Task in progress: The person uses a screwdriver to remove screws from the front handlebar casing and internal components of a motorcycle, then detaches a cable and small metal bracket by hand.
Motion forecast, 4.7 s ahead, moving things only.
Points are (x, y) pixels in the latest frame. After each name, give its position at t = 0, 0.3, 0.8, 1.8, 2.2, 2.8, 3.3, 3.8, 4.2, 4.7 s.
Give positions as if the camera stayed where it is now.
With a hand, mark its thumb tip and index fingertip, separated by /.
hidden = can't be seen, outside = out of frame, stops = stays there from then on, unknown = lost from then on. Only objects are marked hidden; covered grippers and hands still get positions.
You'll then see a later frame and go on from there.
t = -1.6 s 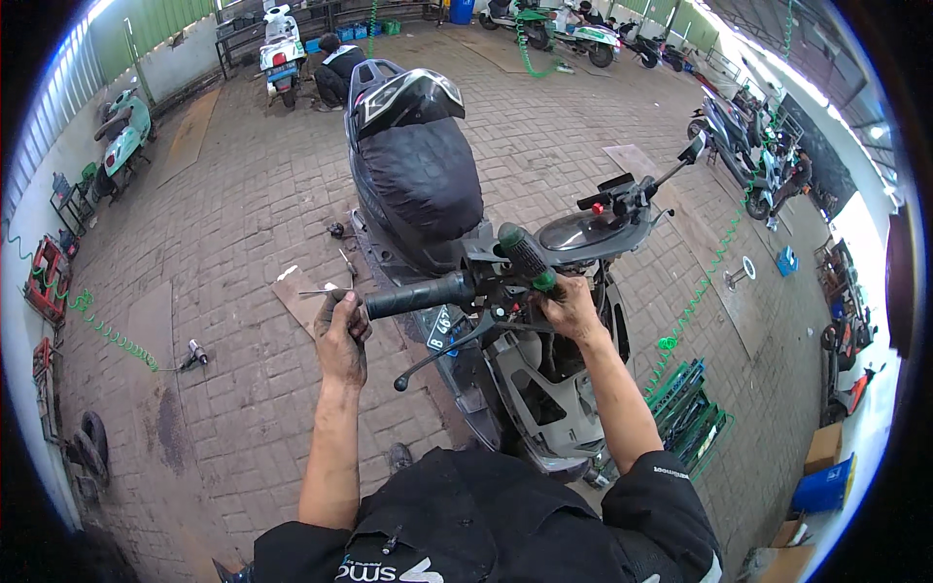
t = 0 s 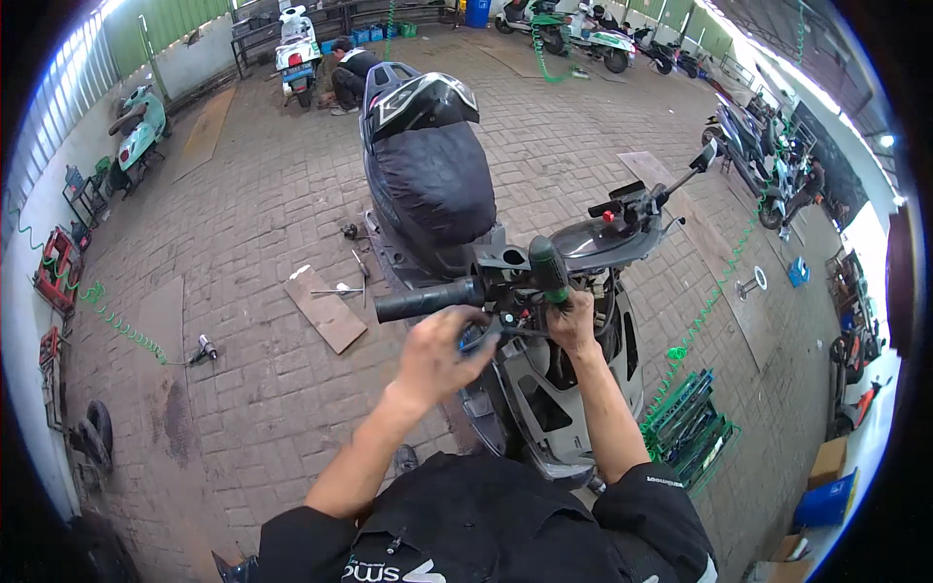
green and black screwdriver: (553, 281) (558, 291) (545, 278) (538, 427) (563, 440) (351, 498) (352, 571) outside outside outside
small rectangular brake reservoir cap: (513, 302) (518, 299) (525, 294) (507, 419) (507, 430) (359, 461) (359, 518) outside outside (590, 542)
left hand: (480, 331)/(464, 317) (519, 319)/(501, 291) (514, 312)/(505, 290) (518, 432)/(520, 400) (490, 443)/(500, 414) (318, 472)/(330, 466) (327, 507)/(331, 519) outside outside (585, 550)/(594, 540)
right hand: (542, 303)/(539, 288) (536, 305)/(538, 287) (545, 307)/(548, 290) (530, 423)/(534, 400) (512, 438)/(520, 409) (356, 480)/(347, 462) (355, 534)/(349, 522) outside outside outside

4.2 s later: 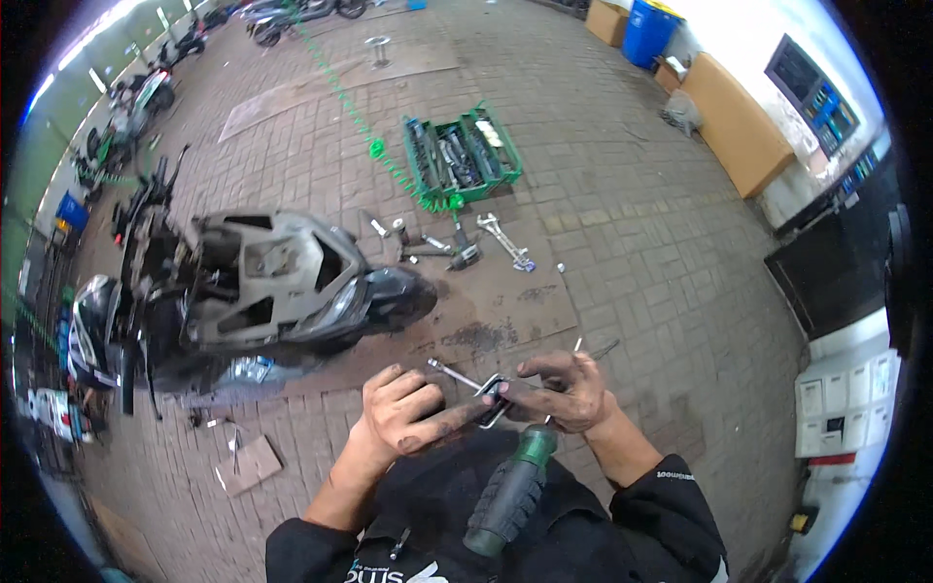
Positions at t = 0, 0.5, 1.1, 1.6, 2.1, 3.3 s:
green and black screwdriver: (529, 459) (556, 321) (531, 309) (529, 311) (529, 311) hidden
small rectangular brake reservoir cap: (493, 399) (448, 293) (487, 310) (499, 306) (498, 290) hidden
left hand: (463, 421)/(482, 400) (455, 302)/(452, 289) (491, 316)/(484, 310) (499, 313)/(495, 304) (477, 292)/(483, 299) (399, 568)/(404, 566)
right hand: (519, 401)/(500, 389) (544, 328)/(556, 335) (531, 311)/(538, 313) (556, 333)/(559, 322) (562, 345)/(567, 340) (367, 405)/(369, 389)

